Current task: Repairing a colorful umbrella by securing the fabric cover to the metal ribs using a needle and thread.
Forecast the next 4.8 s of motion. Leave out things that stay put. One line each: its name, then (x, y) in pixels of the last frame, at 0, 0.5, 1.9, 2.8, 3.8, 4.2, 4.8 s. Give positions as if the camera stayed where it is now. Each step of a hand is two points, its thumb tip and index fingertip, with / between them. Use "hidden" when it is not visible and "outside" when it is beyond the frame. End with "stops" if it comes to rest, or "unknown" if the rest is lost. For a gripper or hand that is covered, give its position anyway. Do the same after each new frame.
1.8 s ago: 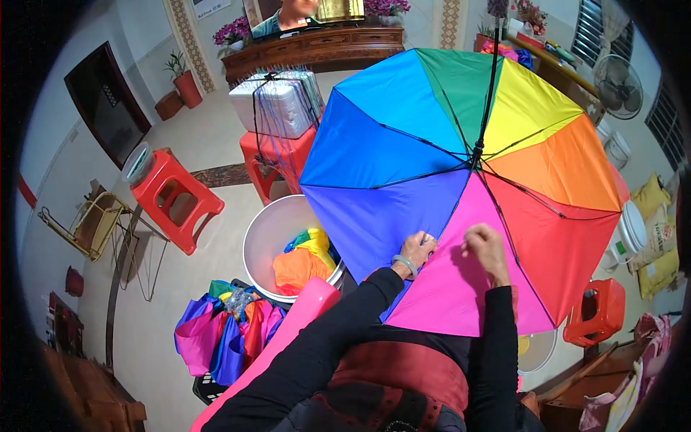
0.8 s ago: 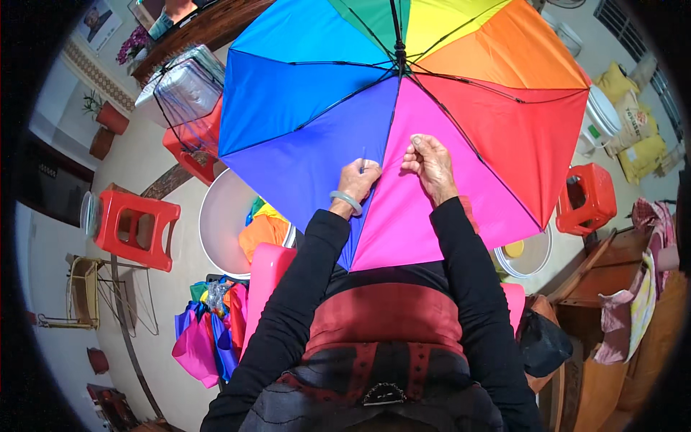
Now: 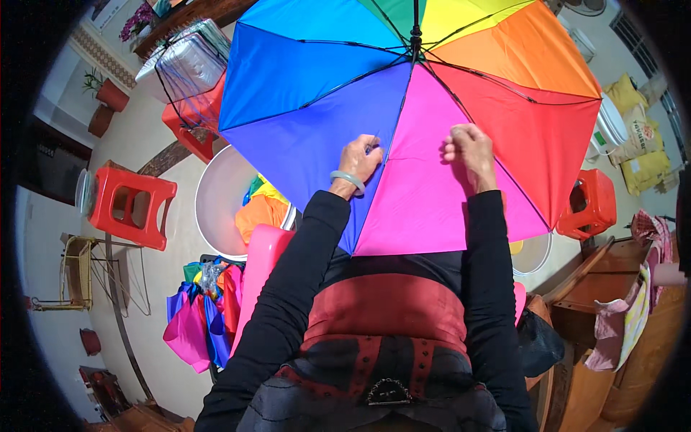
small blue thread snips: (370, 148) (375, 157) (375, 163) hidden hidden hidden hidden
sewing needle with thread: (449, 134) (392, 158) hidden hidden hidden hidden hidden
left hand: (381, 150)/(377, 146) (375, 167)/(368, 160) (368, 173)/(360, 166) (594, 212)/(584, 240) unknown
right hand: (456, 128)/(453, 130) (397, 159)/(401, 158) (516, 82)/(510, 82) (579, 179)/(579, 179) (578, 187)/(576, 188) (575, 184)/(574, 184) (577, 192)/(576, 191)

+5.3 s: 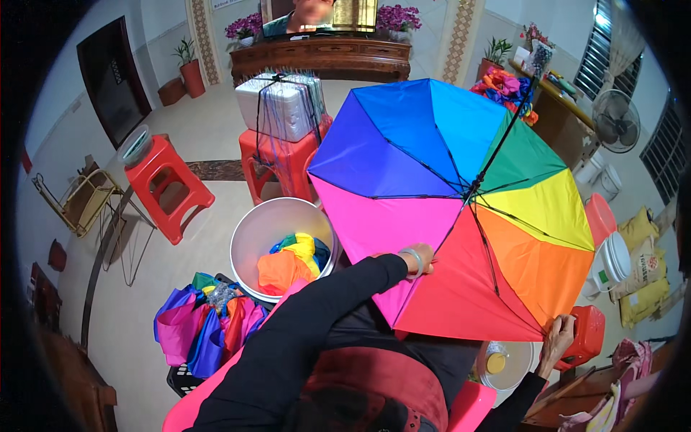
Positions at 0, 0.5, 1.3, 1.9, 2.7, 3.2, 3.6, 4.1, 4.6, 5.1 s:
rainbow umbrella: (462, 205) (462, 202) (456, 204) (459, 208) (450, 216) stops
small blue thread snips: (433, 260) (430, 268) (430, 273) (417, 268) (399, 261) (398, 261) (400, 259) (389, 253) (390, 252) (395, 258)
sewing needle with thread: hidden hidden hidden hidden (420, 263) (415, 266) (416, 263) (422, 260) (429, 257) (437, 253)
left hand: (428, 270)/(421, 265) (418, 278)/(414, 271) (421, 276)/(416, 277) (417, 275)/(414, 278) (406, 269)/(405, 274) (407, 270)/(407, 274) (409, 268)/(407, 272) (398, 261)/(397, 265) (397, 261)/(395, 264) (406, 264)/(402, 269)
right hand: (561, 318)/(560, 320) (558, 321)/(556, 324) (559, 313)/(556, 315) (544, 268)/(540, 265) (423, 272)/(422, 271) (416, 275)/(415, 275) (417, 272)/(417, 271) (417, 271)/(411, 279) (406, 269)/(403, 274) (452, 248)/(449, 255)

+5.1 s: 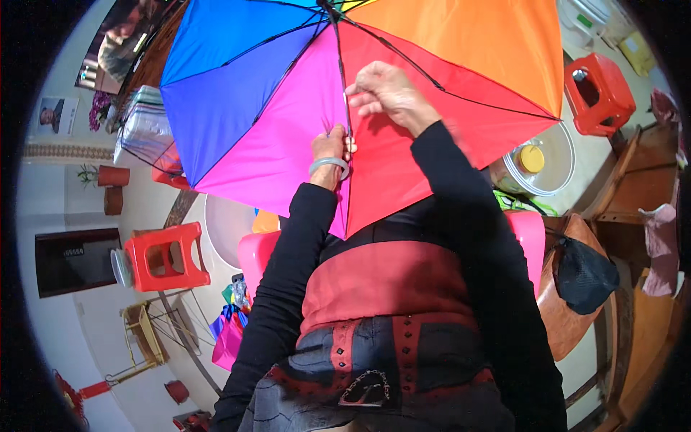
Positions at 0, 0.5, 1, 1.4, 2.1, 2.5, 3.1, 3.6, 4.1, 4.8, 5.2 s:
rainbow umbrella: (341, 54) (344, 57) (345, 61) (344, 61) (346, 58) (345, 57) (344, 61) (342, 52) (341, 42) (336, 35) (336, 38)
sewing needle with thread: (345, 94) (361, 111) (356, 120) (351, 120) (361, 117) (351, 113) (352, 121) (364, 94) (372, 79) (348, 123) (348, 126)
left hand: (343, 127)/(344, 134) (349, 130)/(350, 134) (346, 130)/(347, 134) (348, 128)/(349, 131) (337, 129)/(339, 134) (341, 129)/(344, 134) (345, 129)/(348, 134) (357, 131)/(355, 137) (348, 136)/(345, 140) (342, 120)/(343, 125) (340, 122)/(343, 126)
right hand: (358, 75)/(361, 85) (370, 120)/(372, 119) (362, 129)/(365, 129) (357, 124)/(358, 124) (370, 128)/(370, 124) (358, 122)/(359, 120) (355, 124)/(354, 133) (366, 92)/(367, 96) (373, 73)/(376, 79) (360, 129)/(355, 124) (352, 126)/(352, 125)

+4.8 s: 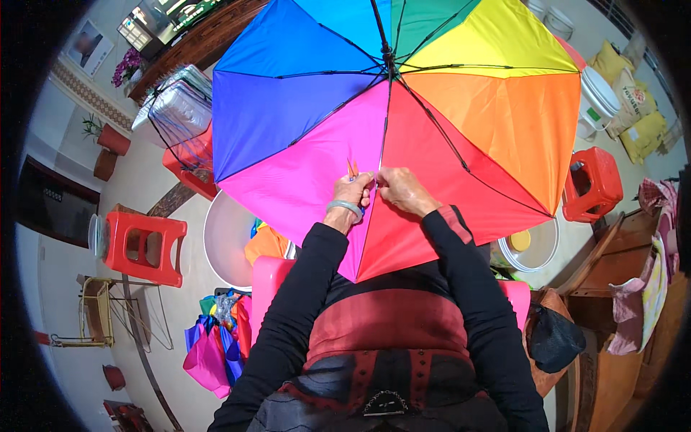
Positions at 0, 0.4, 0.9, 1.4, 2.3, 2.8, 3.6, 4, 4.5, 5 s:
small blue thread snips: (353, 171) (350, 175) (375, 171) (376, 178) (347, 174) (349, 170) (349, 170) (347, 172) (373, 175) (372, 173)
sewing needle with thread: (377, 177) (374, 179) (407, 160) (417, 141) (373, 177) (379, 175) (374, 174) (379, 171) (396, 160) (431, 147)
left hand: (370, 173)/(370, 178) (368, 174)/(369, 178) (379, 181)/(364, 178) (384, 176)/(376, 175) (365, 171)/(366, 175) (367, 170)/(368, 175) (367, 170)/(368, 174) (365, 168)/(366, 173) (381, 176)/(373, 176) (378, 179)/(370, 176)
right hand: (386, 186)/(382, 180) (377, 181)/(377, 180) (409, 163)/(412, 163) (422, 135)/(423, 138) (381, 186)/(380, 184) (385, 177)/(383, 177) (379, 183)/(379, 179) (384, 166)/(384, 167) (400, 156)/(399, 155) (438, 142)/(437, 140)

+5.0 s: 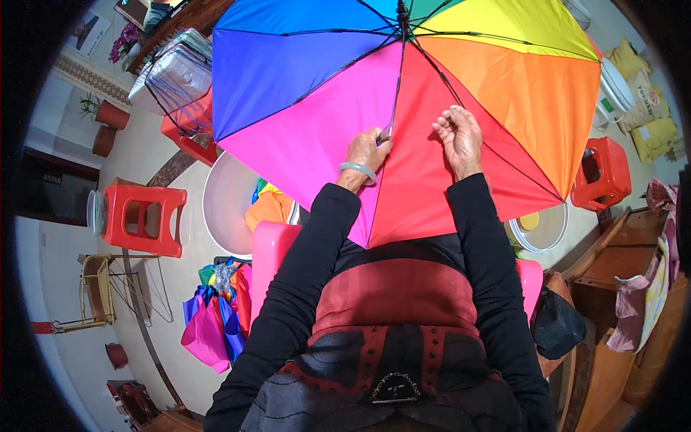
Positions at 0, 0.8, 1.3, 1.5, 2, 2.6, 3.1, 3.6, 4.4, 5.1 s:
rainbow umbrella: (403, 65) (403, 66) (403, 55) (404, 55) (401, 52) (412, 64) (410, 64) (411, 65) (407, 77) (407, 82)
small blue thread snips: (383, 136) (383, 150) (392, 148) (396, 152) (373, 141) (380, 120) (404, 137) (397, 140) (371, 141) (365, 141)
sewing needle with thread: (447, 113) (397, 142) hidden hidden hidden hidden hidden hidden (405, 125) (388, 139)
left hand: (389, 143)/(381, 140) (371, 156)/(369, 152) (384, 151)/(382, 157) (386, 155)/(383, 160) (363, 157)/(357, 150) (383, 135)/(369, 133) (397, 147)/(389, 147) (388, 150)/(381, 149) (381, 148)/(385, 154) (380, 147)/(382, 152)
right hand: (455, 109)/(454, 106) (399, 143)/(403, 143) (398, 143)/(404, 145) (404, 149)/(408, 150) (503, 56)/(499, 61) (580, 144)/(581, 146) (564, 152)/(565, 151) (484, 123)/(488, 125) (406, 132)/(409, 134) (393, 147)/(394, 148)

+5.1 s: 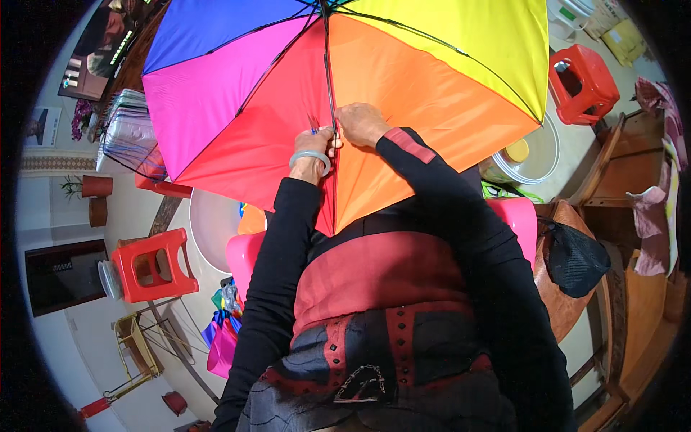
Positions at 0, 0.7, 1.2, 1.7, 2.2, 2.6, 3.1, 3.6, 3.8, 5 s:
sewing needle with thread: (336, 116) (336, 112) hidden hidden hidden hidden (342, 87) (346, 110) (346, 115) (344, 122)
right hand: (343, 122)/(346, 122) (342, 120)/(345, 119) (348, 121)/(353, 126) (343, 120)/(345, 128) (341, 120)/(346, 132) (337, 119)/(341, 121) (348, 98)/(353, 105) (350, 119)/(355, 119) (350, 122)/(355, 122) (348, 121)/(349, 124)

